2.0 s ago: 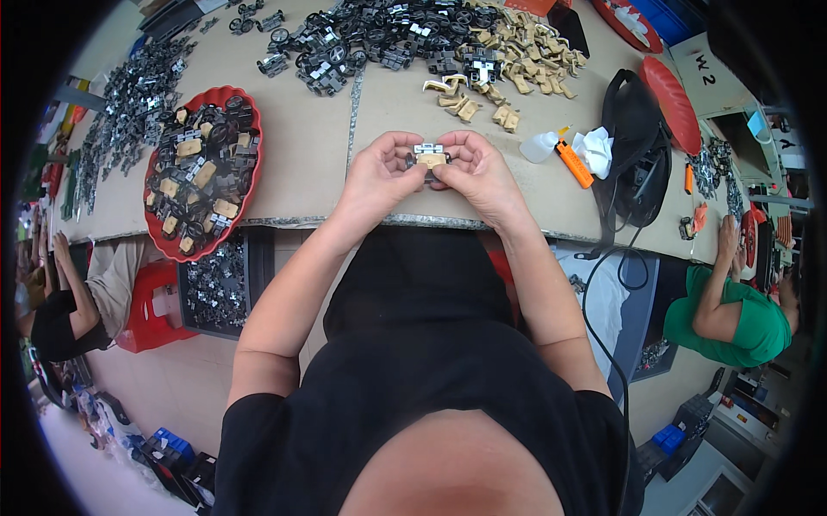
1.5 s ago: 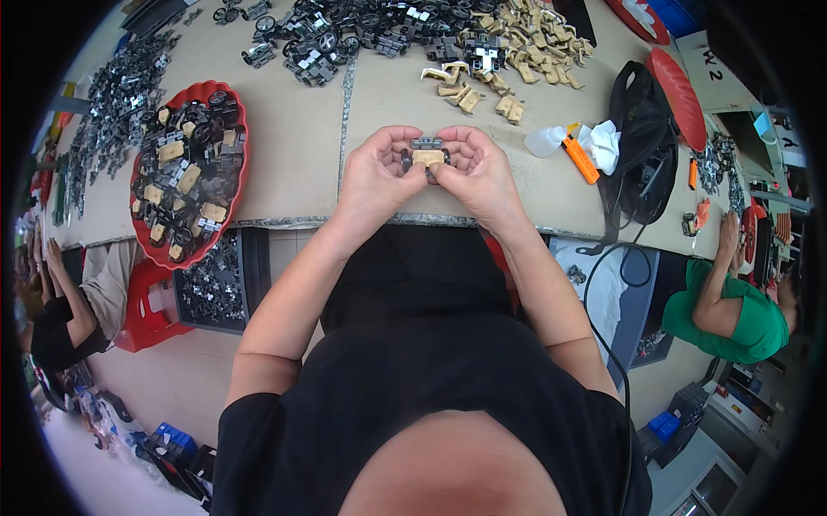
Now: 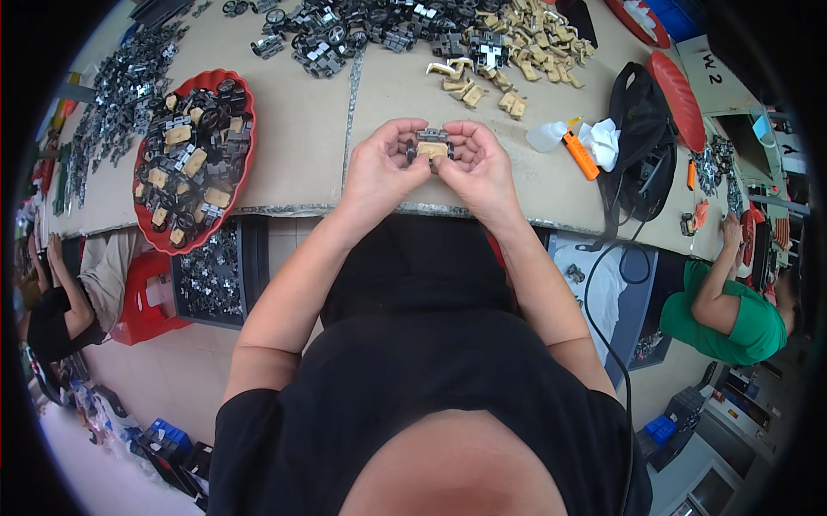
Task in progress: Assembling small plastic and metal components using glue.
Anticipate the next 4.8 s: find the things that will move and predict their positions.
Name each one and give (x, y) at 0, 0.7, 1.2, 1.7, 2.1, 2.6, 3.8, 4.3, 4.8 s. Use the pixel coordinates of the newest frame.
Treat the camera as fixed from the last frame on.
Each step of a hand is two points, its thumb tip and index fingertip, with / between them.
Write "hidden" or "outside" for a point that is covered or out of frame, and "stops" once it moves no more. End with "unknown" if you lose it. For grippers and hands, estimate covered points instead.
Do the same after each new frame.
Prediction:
wheeled assembly with tan seat: (430, 148) (436, 149) (435, 146) (438, 146) (439, 148) (134, 140) hidden hidden hidden
tan plastic seat piece: hidden hidden hidden hidden hidden hidden (462, 81) (464, 148) hidden
white glue bottle with yellow tip: (547, 135) (547, 135) (547, 135) (547, 135) (547, 135) (547, 135) (548, 134) (508, 130) (489, 141)
left hand: (426, 157)/(424, 126) (421, 119)/(431, 147) (433, 154)/(436, 137) (434, 152)/(440, 137) (439, 158)/(445, 135) (128, 145)/(128, 141) (461, 111)/(465, 102) (468, 135)/(471, 132) (463, 132)/(464, 134)
right hand: (436, 159)/(445, 127) (459, 134)/(444, 146) (442, 154)/(444, 131) (443, 151)/(448, 130) (447, 152)/(457, 130) (441, 148)/(443, 137) (536, 147)/(560, 131) (502, 134)/(499, 113) (462, 151)/(475, 119)

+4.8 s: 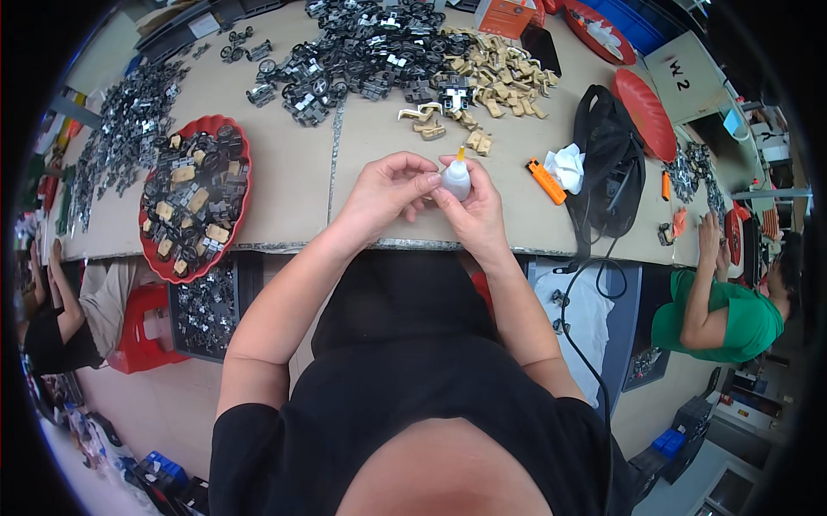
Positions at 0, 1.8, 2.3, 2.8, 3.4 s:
left hand: (433, 172)/(435, 175) (394, 178)/(400, 167) unknown
right hand: (434, 190)/(444, 160) (454, 180)/(464, 165) unknown

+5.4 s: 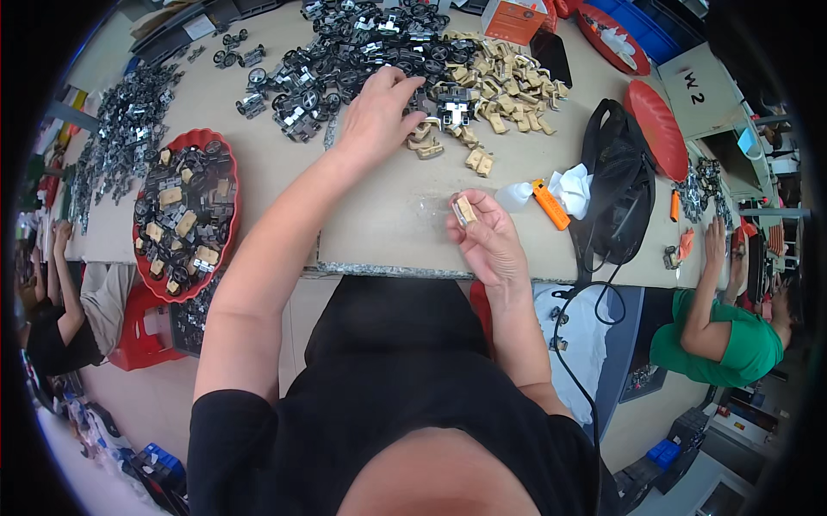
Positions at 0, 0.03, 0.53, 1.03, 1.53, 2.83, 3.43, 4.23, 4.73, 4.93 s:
tan plastic seat piece: (463, 210) (462, 211) (458, 212) (438, 215) (422, 219) (422, 220) (413, 219) (405, 228) (407, 221) (407, 218)
black wheeled chassis: hidden hidden (415, 99) (404, 216) (409, 221) (412, 224) (409, 224) (404, 239) (406, 244) (408, 230)
left hand: (418, 113)/(420, 84) (421, 112)/(423, 82) (416, 104)/(423, 84) (391, 228)/(399, 193) (399, 231)/(407, 201) (403, 232)/(412, 204) (406, 231)/(407, 208) (389, 249)/(397, 228) (392, 255)/(398, 234) (382, 238)/(391, 223)
right hand: (465, 227)/(462, 196) (466, 229)/(463, 198) (462, 229)/(457, 191) (435, 236)/(442, 196) (430, 230)/(428, 199) (426, 220)/(429, 206) (410, 246)/(415, 219) (412, 252)/(416, 229) (414, 252)/(414, 235) (419, 241)/(422, 204)

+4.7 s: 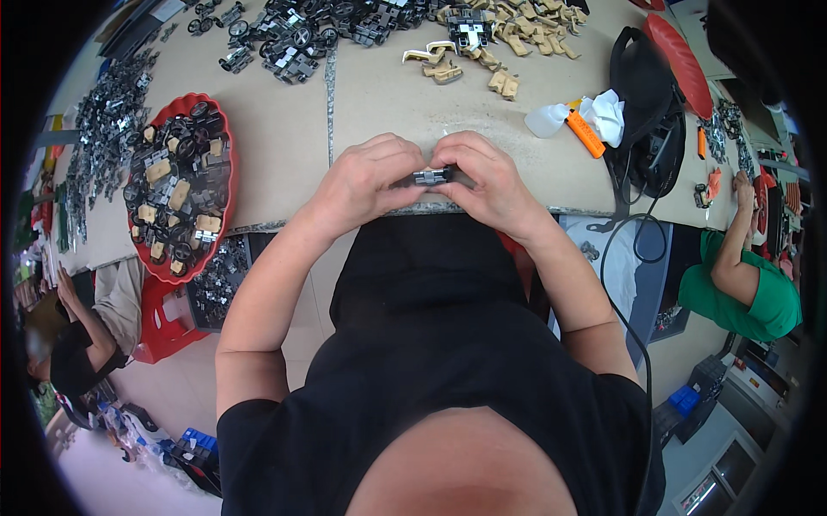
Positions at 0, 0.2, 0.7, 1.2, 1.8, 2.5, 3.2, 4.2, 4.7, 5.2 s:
tan plastic seat piece: (430, 151) (431, 148) (435, 149) (432, 155) (435, 154) (435, 156) (438, 154) (237, 122) hidden hidden
black wheeled chassis: (432, 177) (432, 161) (433, 139) (431, 145) (433, 143) (433, 144) (434, 142) (225, 127) hidden hidden
left hand: (417, 190)/(422, 166) (404, 172)/(413, 155) (426, 167)/(423, 129) (427, 166)/(425, 132) (429, 164)/(425, 134) (434, 162)/(427, 134) (430, 166)/(427, 129) (238, 139)/(212, 122) (198, 147)/(177, 126) (158, 268)/(162, 254)
right hand: (441, 185)/(441, 165) (447, 171)/(446, 130) (442, 157)/(439, 125) (440, 166)/(438, 131) (440, 157)/(440, 128) (440, 159)/(442, 131) (445, 161)/(445, 126) (446, 150)/(452, 117) (446, 151)/(443, 129) (513, 291)/(504, 284)

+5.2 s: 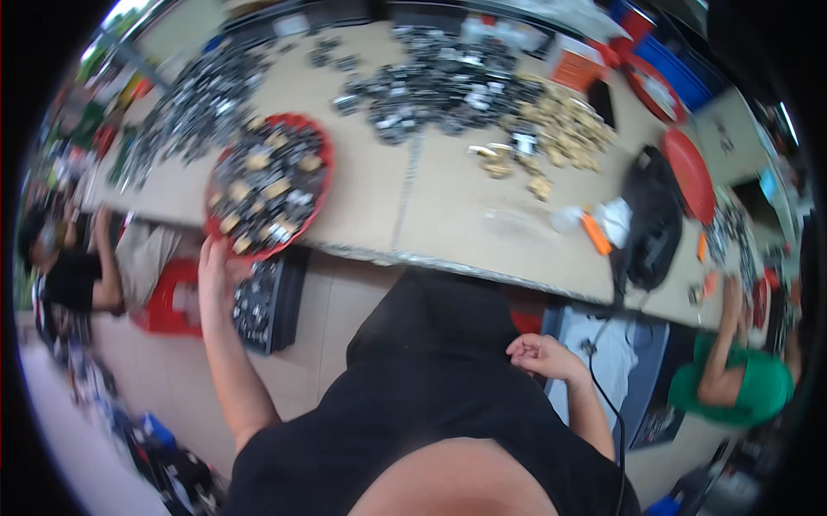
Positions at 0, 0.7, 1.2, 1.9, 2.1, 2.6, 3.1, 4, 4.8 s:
red tray full of assemblies: (267, 186) (243, 183) (376, 43) (677, 143) (682, 164) (679, 160) (692, 170) stops
empty red tray with gold emblem: (690, 175) (690, 175) (693, 178) (759, 243) (760, 240) (739, 201) (582, 26) (287, 162) (287, 162)
left hand: (220, 241)/(223, 233) (216, 247)/(220, 228) (294, 102)/(304, 82) (651, 126)/(651, 128) (659, 140)/(658, 146) (686, 137)/(667, 132) (527, 41)/(525, 34) (286, 184)/(272, 170) (494, 182)/(496, 186)
right hand: (516, 361)/(510, 354) (699, 233)/(691, 234) (690, 208)/(679, 205) (726, 254)/(731, 257) (728, 257)/(734, 260) (720, 243)/(724, 238) (711, 226)/(705, 213) (555, 318)/(556, 315) (575, 215)/(582, 200)

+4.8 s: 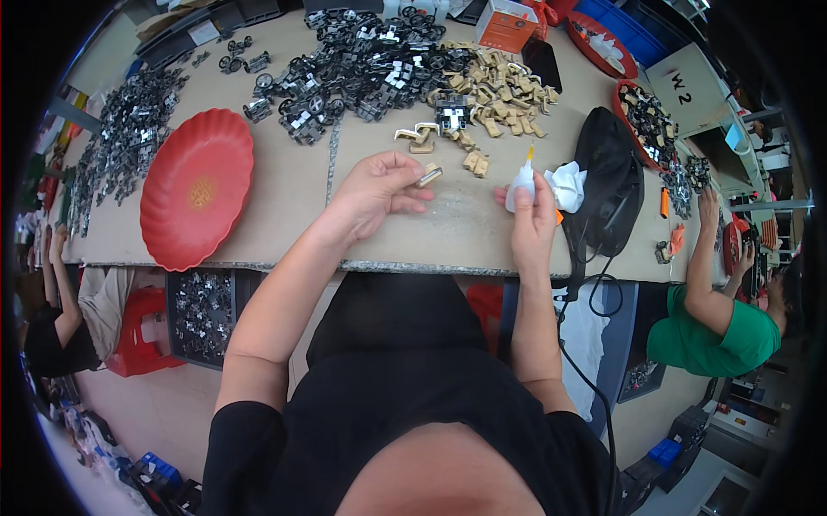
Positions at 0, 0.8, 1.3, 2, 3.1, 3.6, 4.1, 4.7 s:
white glue bottle with yellow tip: (521, 188) (486, 190) (472, 198) (469, 201) (476, 202) (517, 167) (510, 168) (510, 168)
tan plastic seat piece: (429, 174) (411, 190) (414, 194) (414, 195) (411, 191) (421, 192) (467, 195) (485, 193)
left hand: (421, 167)/(425, 171) (405, 194)/(408, 178) (410, 201)/(412, 183) (408, 204)/(411, 185) (405, 201)/(407, 183) (413, 200)/(416, 184) (456, 196)/(463, 180) (459, 120)/(429, 100)
right hand: (518, 190)/(524, 171) (491, 188)/(492, 175) (465, 199)/(472, 186) (459, 202)/(470, 190) (465, 201)/(480, 188) (511, 169)/(529, 157) (493, 194)/(468, 178) (503, 190)/(474, 182)

